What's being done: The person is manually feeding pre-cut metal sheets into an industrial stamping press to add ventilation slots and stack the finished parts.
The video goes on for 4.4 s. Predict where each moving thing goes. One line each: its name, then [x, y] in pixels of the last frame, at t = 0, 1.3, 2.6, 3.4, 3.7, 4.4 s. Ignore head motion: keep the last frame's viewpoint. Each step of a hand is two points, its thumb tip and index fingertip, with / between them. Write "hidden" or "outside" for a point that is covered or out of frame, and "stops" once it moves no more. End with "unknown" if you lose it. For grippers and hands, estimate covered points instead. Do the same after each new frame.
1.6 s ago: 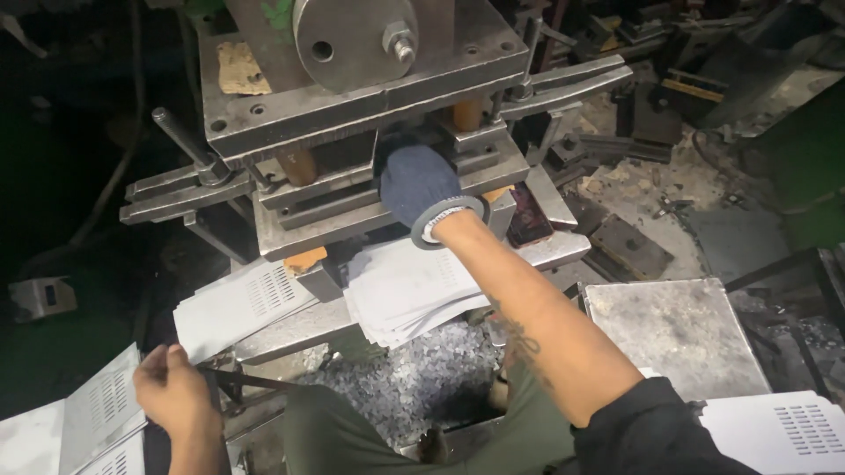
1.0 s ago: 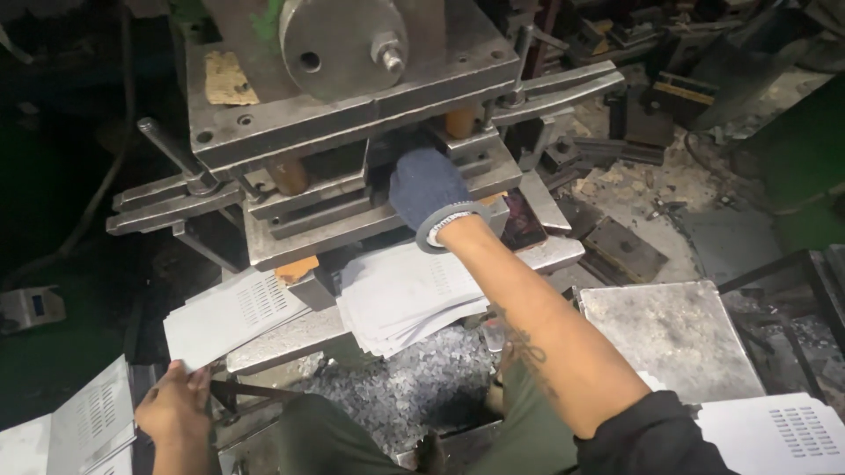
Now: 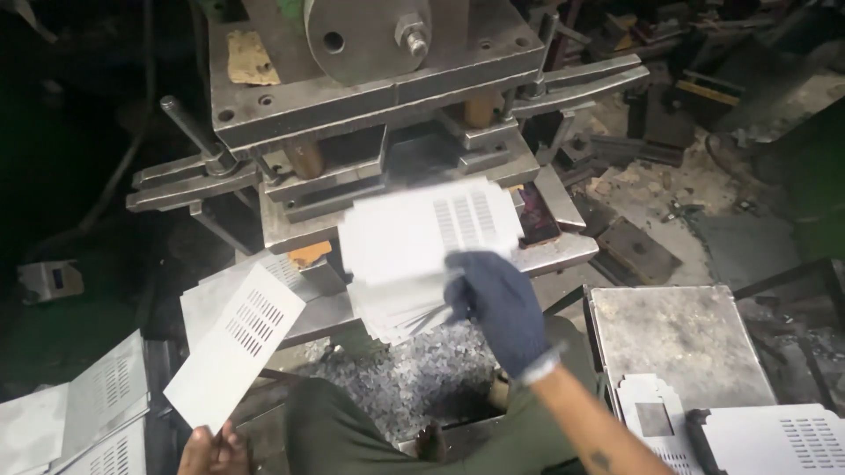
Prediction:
slotted metal sheet: [429, 232] [418, 273] [418, 273] [418, 273] [418, 273] hidden
slotted metal sheet: [235, 348] hidden hidden hidden hidden [427, 268]
slotted metal sheet: [218, 301] [218, 301] [249, 299] [235, 314] [236, 326] [225, 339]
left hand: [195, 427]/[211, 416] [249, 329]/[256, 320] [189, 347]/[189, 346] [171, 372]/[180, 371] [184, 397]/[193, 391] [180, 427]/[192, 419]
right hand: [468, 261]/[447, 261] [408, 150]/[419, 160] [400, 168]/[410, 170] [400, 169]/[410, 169] [413, 167]/[417, 164] [464, 292]/[444, 293]

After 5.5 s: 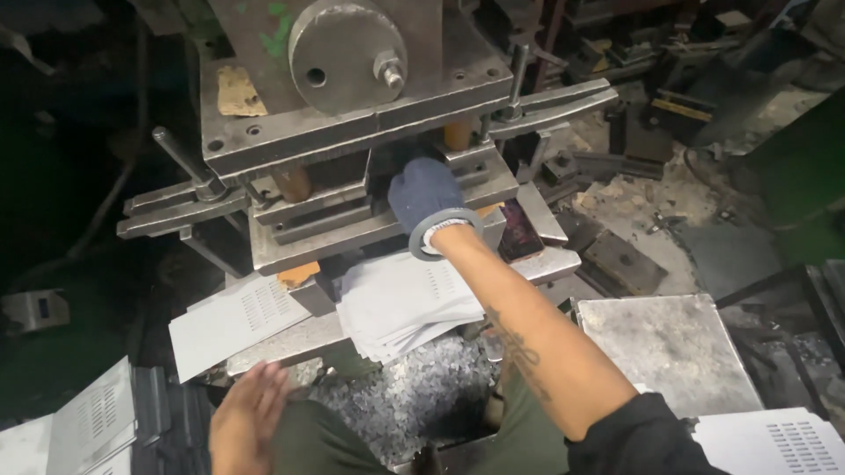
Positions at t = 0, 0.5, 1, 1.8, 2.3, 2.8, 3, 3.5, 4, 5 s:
slotted metal sheet: [240, 325] [240, 325] [246, 320] [217, 348] [195, 358] [394, 229] [398, 198] hidden hidden [414, 279]
slotted metal sheet: hidden hidden hidden hidden hidden [236, 331] [236, 331] [236, 331] [240, 329] [232, 360]
left hand: [247, 380]/[263, 369] [182, 376]/[195, 382] [180, 377]/[189, 382] [140, 424]/[158, 416] [126, 430]/[137, 427] [311, 279]/[329, 274] [322, 244]/[346, 240] [272, 386]/[291, 377] [181, 378]/[196, 377] [182, 440]/[196, 427]
right hand: [395, 177]/[404, 188] [395, 185]/[402, 188] [402, 180]/[408, 179] [455, 307]/[440, 310] [452, 323]/[434, 326] [407, 280]/[398, 281] [390, 202]/[387, 211] [403, 175]/[410, 186] [394, 181]/[401, 185] [456, 303]/[437, 304]

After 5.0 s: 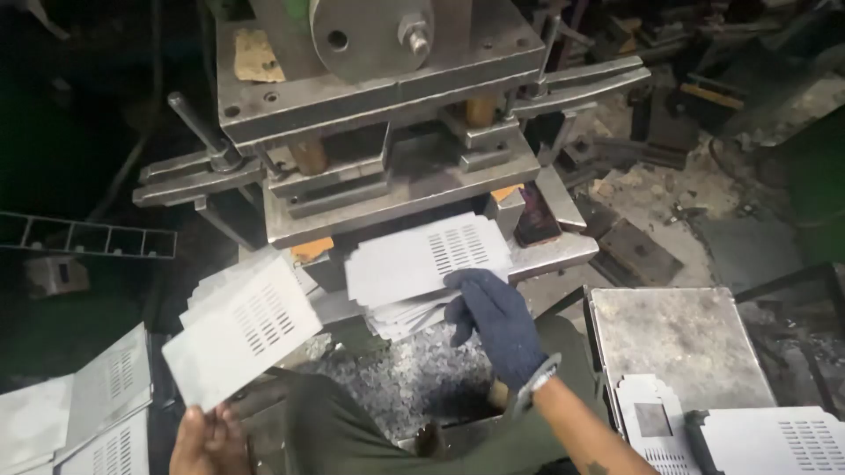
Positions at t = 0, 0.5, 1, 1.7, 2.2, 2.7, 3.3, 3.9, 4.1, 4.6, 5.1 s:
slotted metal sheet: [242, 334] [414, 202] hidden hidden hidden [421, 241] [418, 268] stops
slotted metal sheet: hidden [243, 311] [243, 311] [249, 306] [240, 329] [295, 283] [415, 180] hidden hidden hidden hidden
left hand: [192, 409]/[206, 397] [329, 248]/[343, 248] [318, 326]/[335, 320] [195, 351]/[212, 351] [198, 395]/[210, 396] unknown
right hand: [468, 285]/[449, 286] [434, 261]/[420, 256] [408, 156]/[415, 164] [411, 158]/[418, 164] [424, 151]/[427, 159] [464, 270]/[444, 270] [417, 225]/[407, 222] [417, 152]/[425, 163] [415, 155]/[424, 160] [416, 153]/[425, 161] [424, 156]/[424, 159]

